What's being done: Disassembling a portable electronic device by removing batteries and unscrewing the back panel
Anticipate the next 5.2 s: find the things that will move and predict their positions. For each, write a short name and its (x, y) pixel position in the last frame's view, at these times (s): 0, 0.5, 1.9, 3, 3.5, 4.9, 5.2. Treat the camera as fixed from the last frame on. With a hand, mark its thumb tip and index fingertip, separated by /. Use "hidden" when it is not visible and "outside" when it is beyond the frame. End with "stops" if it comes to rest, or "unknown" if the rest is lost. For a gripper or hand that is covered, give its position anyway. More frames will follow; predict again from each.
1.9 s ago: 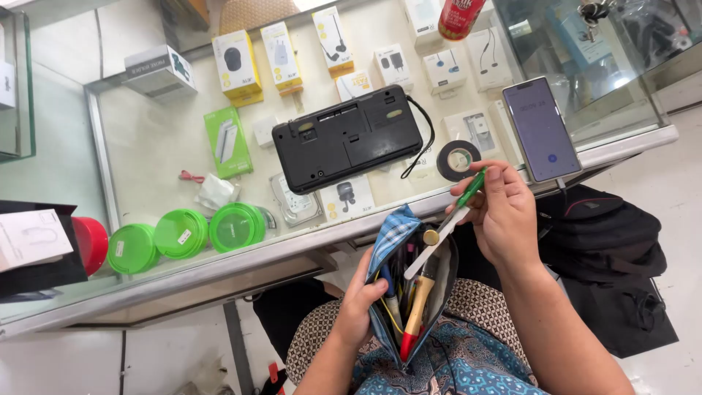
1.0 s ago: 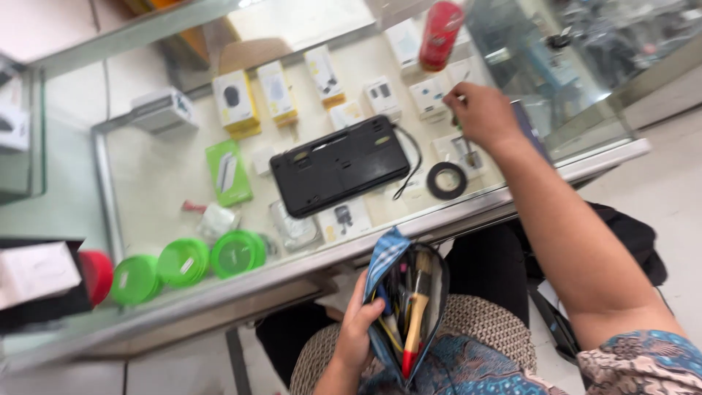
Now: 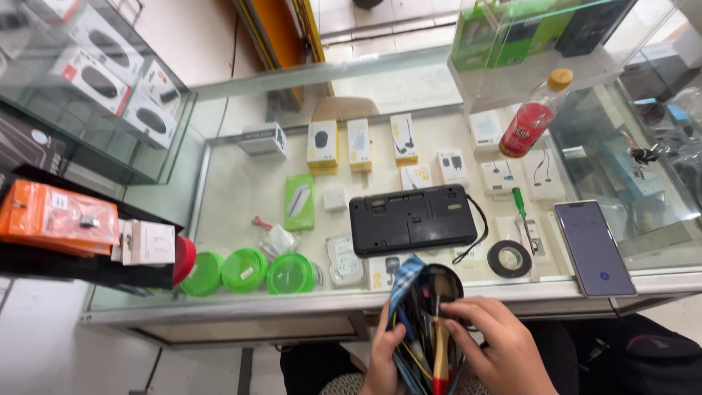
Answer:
blue plaid zip pouch: (423, 324) (422, 318) (448, 351) (435, 337) stops
large clear-handled screwdriver: hidden hidden (543, 238) (504, 226) stops
wooden paintbrush with red tip: (441, 346) (441, 346) (441, 346) (441, 346) (445, 355) (527, 205) (519, 219)
left hand: (403, 321)/(406, 291) (392, 314)/(406, 288) (412, 341)/(420, 313) (406, 329)/(410, 300) (398, 326)/(408, 300) (399, 329)/(412, 312) (396, 330)/(409, 309)
right hand: (450, 324)/(444, 309) (429, 334)/(431, 295) (595, 190)/(568, 190) (452, 341)/(435, 321) (460, 366)/(449, 316) (529, 207)/(537, 201) (492, 278)/(486, 264)

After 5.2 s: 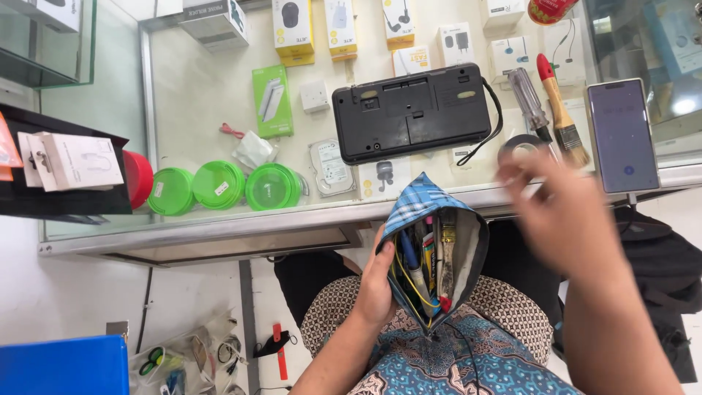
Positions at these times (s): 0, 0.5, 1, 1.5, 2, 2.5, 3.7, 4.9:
blue plaid zip pouch: (431, 252) (429, 256) (428, 246) (433, 253) (438, 262) (428, 261) (399, 248) (400, 247)
black portable radio with strap: (410, 113) (410, 113) (410, 113) (410, 113) (410, 113) (410, 109) (354, 86) (354, 86)
wooden paintbrush with red tip: (560, 110) (560, 110) (560, 110) (560, 110) (560, 110) (560, 110) (569, 53) (550, 74)
small green bottle with black cap: hidden hidden (451, 256) (614, 161) (530, 116) (578, 40) stops
roll of black tape: (522, 149) (522, 149) (522, 149) (522, 149) (522, 149) (522, 149) (490, 135) (487, 132)
left hand: (391, 243)/(405, 220) (397, 242)/(406, 215) (390, 229)/(405, 203) (389, 233)/(409, 217) (395, 241)/(413, 219) (385, 248)/(400, 232) (357, 236)/(392, 223) (355, 236)/(385, 227)
right hand: (506, 182)/(501, 166) (431, 246)/(429, 241) (421, 245)/(435, 227) (616, 94)/(567, 104) (487, 67)/(518, 72) (448, 153)/(446, 120) (463, 135)/(495, 83) (534, 109)/(536, 93)

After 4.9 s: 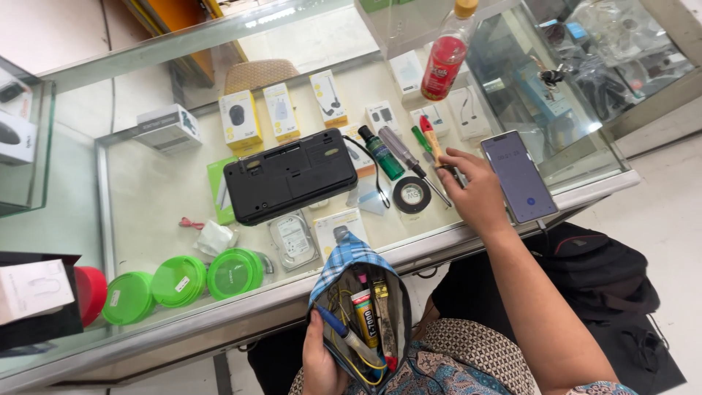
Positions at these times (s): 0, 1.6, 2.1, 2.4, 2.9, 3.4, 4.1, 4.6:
blue plaid zip pouch: (360, 312) (364, 314) (368, 308) (370, 304) (375, 297) (371, 290) (375, 288) (367, 292)
small green-handled screwdriver: (423, 143) (443, 138) hidden hidden hidden hidden hidden hidden
large clear-handled screwdriver: (411, 161) (403, 143) (449, 147) (475, 150) (515, 153) stops
wooden paintbrush with red tip: (437, 148) (444, 136) (507, 127) (531, 120) (530, 153) stops
small green bottle with black cap: (382, 154) (393, 152) (477, 137) (490, 121) (490, 132) stops
roll of black tape: (411, 194) (407, 197) (482, 184) (499, 172) (509, 179) stops
blue and white soldering iron with yellow cord: (349, 337) (349, 337) (349, 337) (349, 337) (349, 337) (349, 337) (349, 337) (373, 295)
left hand: (315, 310)/(344, 294) (321, 321)/(335, 311) unknown
right hand: (441, 171)/(440, 158) (387, 214)/(376, 162) (458, 190)/(462, 153) (472, 176)/(478, 133) (456, 230)/(453, 197) (386, 297)/(409, 290) (397, 294)/(402, 281) (387, 315)/(404, 312)

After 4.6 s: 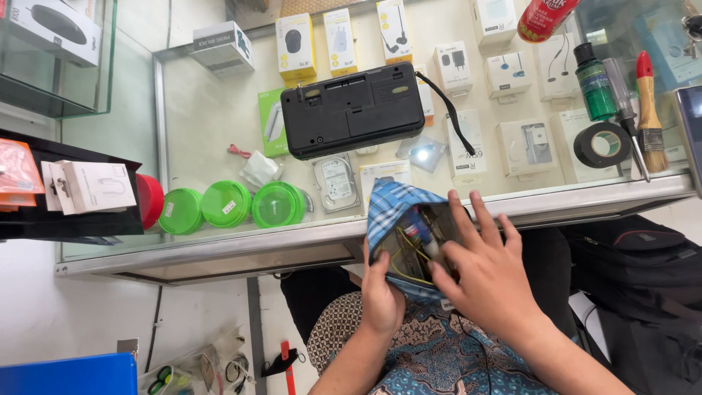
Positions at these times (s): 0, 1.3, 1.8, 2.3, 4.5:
blue plaid zip pouch: (411, 241) (398, 265) (394, 279) (400, 279) (408, 257)
blue and white soldering iron with yellow cord: (428, 244) (400, 283) (396, 297) (414, 277) (608, 92)
left hand: (387, 253)/(388, 225) (396, 303)/(404, 269) (385, 299)/(392, 279) (379, 304)/(389, 288) (371, 275)/(394, 247)
right hand: (431, 268)/(449, 268) (420, 293)/(418, 258) (415, 311)/(427, 301) (435, 301)/(446, 280) (528, 223)/(515, 233)

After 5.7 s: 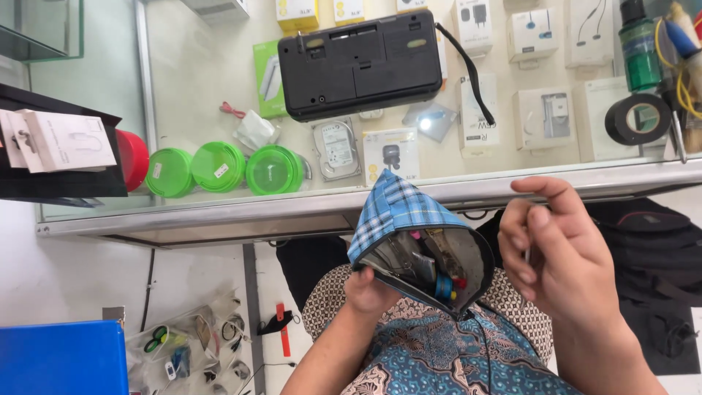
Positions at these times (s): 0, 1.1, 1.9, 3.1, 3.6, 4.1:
blue plaid zip pouch: (420, 244) (410, 221) (402, 220) (418, 254) (431, 229) (453, 188)
thin metal tweezers: hidden hidden (418, 244) (571, 23) (574, 39) (578, 55)
left hand: (376, 266)/(399, 235) (364, 255)/(392, 233) (364, 238)/(396, 217) (368, 253)/(385, 237) unknown
right hand: (535, 216)/(521, 193) (404, 280)/(400, 250) (410, 270)/(414, 257) (564, 47)/(557, 21) (543, 62)/(582, 23) (484, 240)/(474, 190)

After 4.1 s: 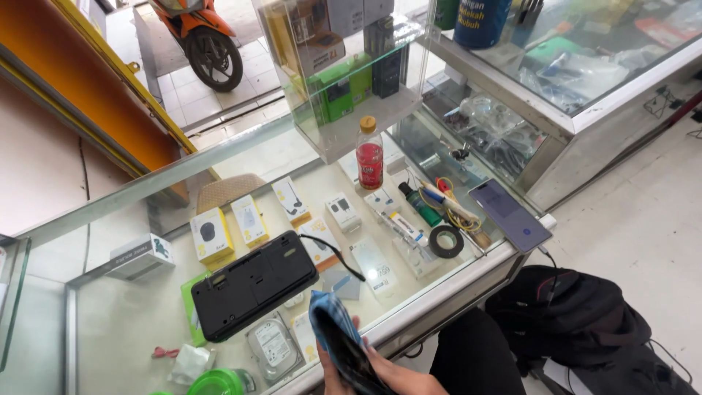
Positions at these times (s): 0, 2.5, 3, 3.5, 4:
blue plaid zip pouch: (342, 346) (398, 140) (410, 144) stops
black portable radio with strap: (256, 286) (256, 286) (255, 281) (309, 305) (299, 305)
left hand: (325, 349)/(323, 329) (333, 352)/(340, 341) (212, 328)/(192, 323) (267, 360)/(244, 350) (257, 359)/(239, 347)
right hand: (374, 379)/(358, 339) (394, 210)/(385, 199) (306, 282)/(310, 256) (356, 309)/(364, 281) (354, 312)/(354, 282)

